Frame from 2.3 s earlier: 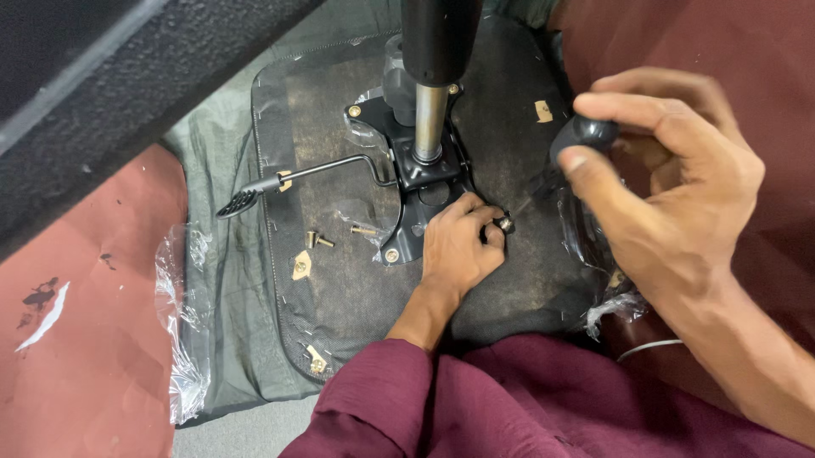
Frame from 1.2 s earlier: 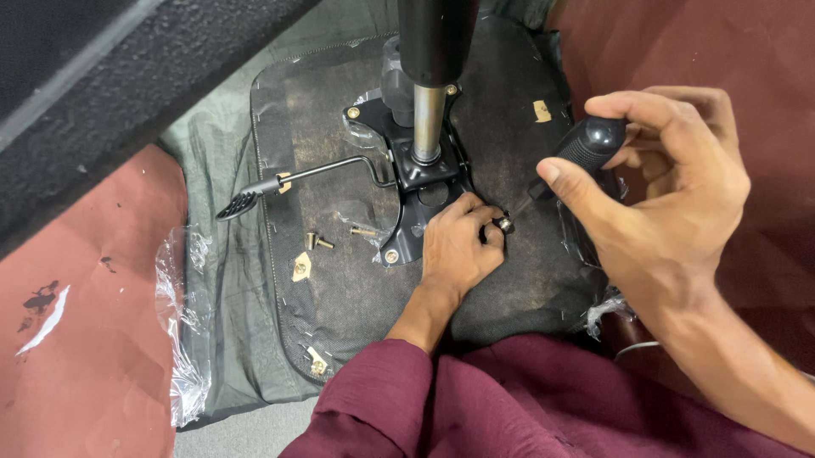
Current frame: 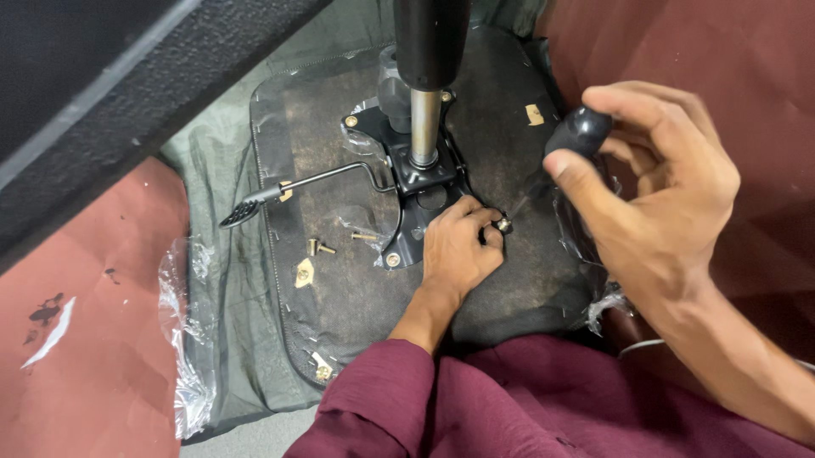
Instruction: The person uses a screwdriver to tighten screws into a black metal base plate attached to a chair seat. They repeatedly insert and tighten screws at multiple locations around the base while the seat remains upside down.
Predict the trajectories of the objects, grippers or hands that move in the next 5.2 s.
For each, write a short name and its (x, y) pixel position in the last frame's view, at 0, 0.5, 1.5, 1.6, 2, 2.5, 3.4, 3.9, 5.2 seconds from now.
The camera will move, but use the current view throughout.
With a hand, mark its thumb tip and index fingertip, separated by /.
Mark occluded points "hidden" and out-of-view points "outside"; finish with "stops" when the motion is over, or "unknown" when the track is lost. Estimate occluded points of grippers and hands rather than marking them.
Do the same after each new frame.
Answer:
black-handled screwdriver: (564, 150) (569, 157) (454, 286) (430, 267) (429, 273) (431, 230) (502, 145) (529, 137) (568, 173)
left hand: (489, 230)/(498, 217) (495, 231)/(503, 220) (497, 231)/(506, 208) (507, 227)/(505, 211) (513, 222)/(487, 223) (511, 244)/(507, 226) (517, 238)/(505, 218) (530, 246)/(520, 218) (520, 226)/(516, 226)
right hand: (559, 157)/(591, 106) (542, 157)/(588, 107) (563, 206)/(541, 128) (517, 250)/(477, 208) (501, 257)/(462, 233) (484, 238)/(471, 219) (503, 185)/(502, 211) (507, 186)/(501, 189) (505, 201)/(513, 215)

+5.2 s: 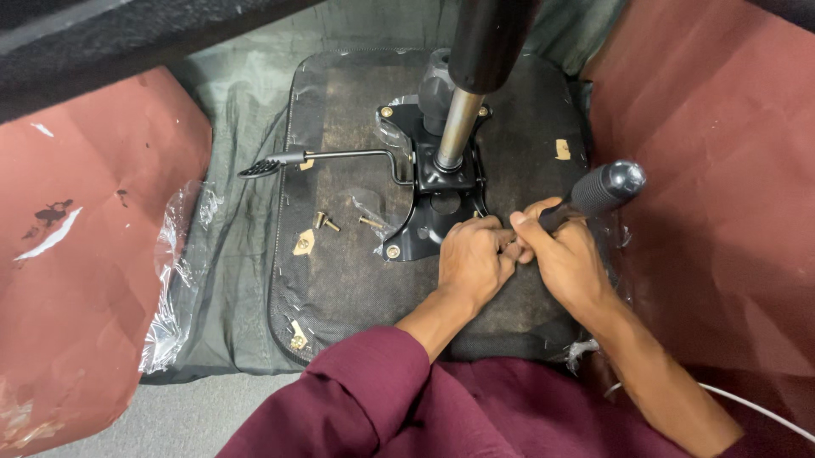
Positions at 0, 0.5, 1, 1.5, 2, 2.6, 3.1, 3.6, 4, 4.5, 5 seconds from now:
black-handled screwdriver: (579, 204) (576, 177) (581, 170) (588, 181) (584, 172) (581, 167) (580, 161) (574, 161) (582, 160) stops
left hand: (520, 244)/(516, 244) (531, 240)/(521, 227) stops
right hand: (514, 215)/(517, 231) (557, 196)/(618, 140) (564, 162)/(604, 126) (578, 155)/(631, 122) (586, 157)/(619, 115) (591, 155)/(612, 106) (585, 161)/(616, 115) (570, 158)/(596, 107) (580, 154)/(609, 101) (580, 149)/(615, 103) (580, 148)/(611, 108)

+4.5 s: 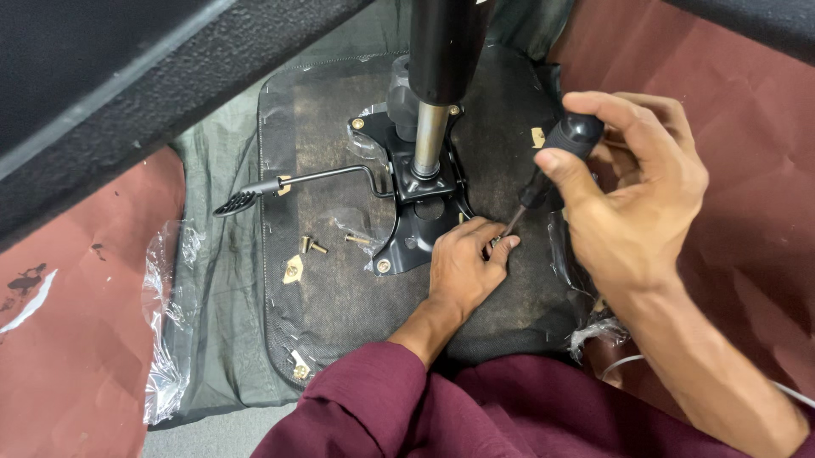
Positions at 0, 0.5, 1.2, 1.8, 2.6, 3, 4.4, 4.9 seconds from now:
black-handled screwdriver: (555, 163) (551, 167) (534, 163) (537, 165) (540, 165) (548, 169) (543, 166) (573, 164)
right hand: (544, 152)/(571, 103) (544, 150)/(569, 107) (549, 147)/(560, 93) (533, 147)/(571, 94) (552, 149)/(575, 94) (543, 156)/(580, 112) (562, 155)/(585, 102) (619, 139)/(654, 104)

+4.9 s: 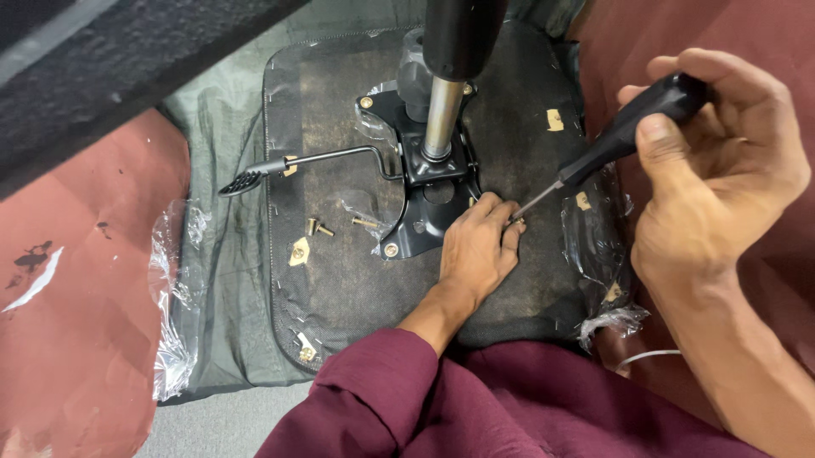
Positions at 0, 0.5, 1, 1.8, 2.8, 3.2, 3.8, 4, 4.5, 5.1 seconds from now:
black-handled screwdriver: (609, 142) (646, 174) (580, 226) (531, 239) (543, 248) stops
brass screw: (517, 223) (506, 222) (480, 222) (462, 255) (473, 233) (516, 221) (523, 220) (532, 220) (524, 224) (520, 227)
small metal washer: hidden hidden hidden (469, 221) (469, 221) (469, 221) (469, 221) (479, 222) (502, 226) (508, 228)
left hand: (520, 225)/(517, 210) (517, 223)/(509, 206) (484, 226)/(485, 206) (447, 243)/(438, 203) (464, 261)/(462, 243) (460, 279)/(458, 246) (454, 263)/(464, 238) (476, 243)/(484, 227) (496, 214)/(496, 212) (504, 236)/(505, 226)
right hand: (648, 120)/(689, 81) (689, 144)/(725, 102) (639, 168)/(648, 149) (552, 203)/(580, 177) (479, 242)/(467, 225) (522, 223)/(522, 214) (527, 221)/(535, 213) (526, 232)/(534, 214) (528, 234)/(530, 213) (524, 236)/(525, 215)

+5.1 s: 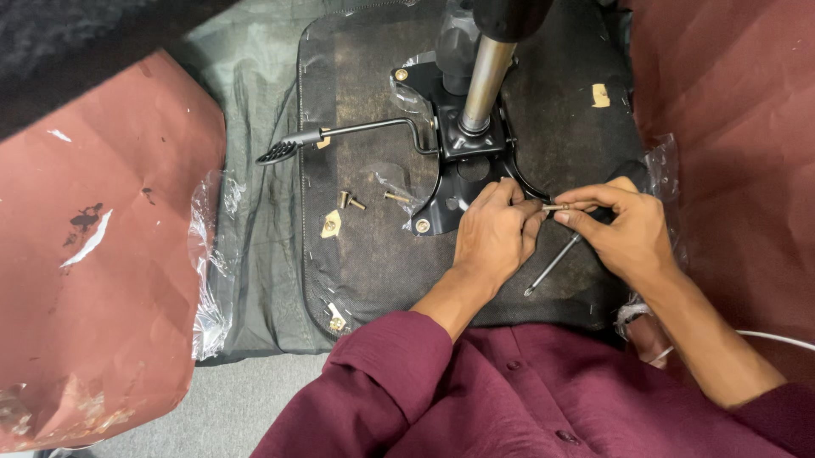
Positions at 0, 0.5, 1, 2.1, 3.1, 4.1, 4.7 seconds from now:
brass screw: (555, 207) (541, 209) hidden (546, 212) hidden (536, 205) (537, 210)
left hand: (539, 216)/(540, 205) (533, 223)/(537, 192) (538, 226)/(535, 186) (541, 212)/(535, 205) (532, 223)/(539, 190) stops
right hand: (560, 217)/(562, 195) (545, 208)/(560, 206) (537, 206)/(564, 226) (551, 212)/(541, 203) (541, 201)/(564, 222) (540, 203)/(558, 213) (536, 209)/(557, 209)

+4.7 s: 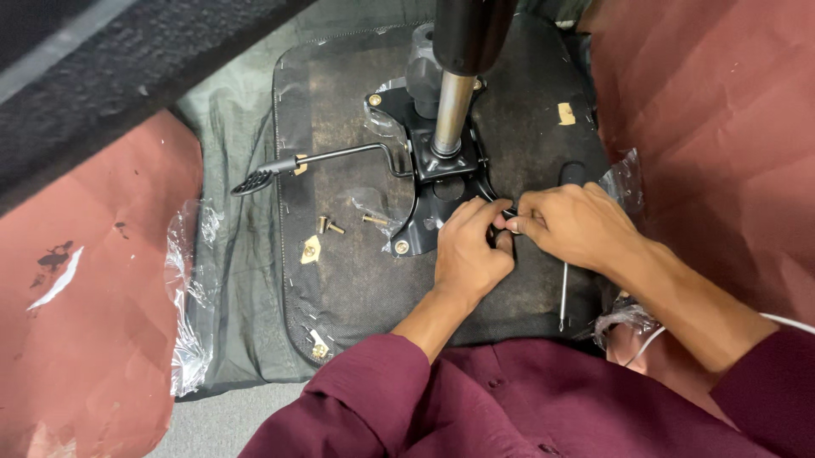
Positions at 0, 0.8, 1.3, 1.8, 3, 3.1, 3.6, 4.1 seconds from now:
black-handled screwdriver: (568, 239) (568, 239) (568, 239) (561, 229) (596, 133) (591, 138) (583, 149) (595, 148)
left hand: (502, 235)/(507, 205) (501, 232)/(507, 207) (506, 232)/(510, 209) (534, 221)/(527, 216) (535, 218)/(525, 203) (535, 220)/(526, 208) stops
right hand: (509, 223)/(530, 221) (513, 219)/(522, 219) (520, 228)/(525, 221) (543, 200)/(582, 163) (578, 137)/(644, 38) (575, 144)/(633, 49) (568, 160)/(620, 74) (587, 167)/(634, 68)

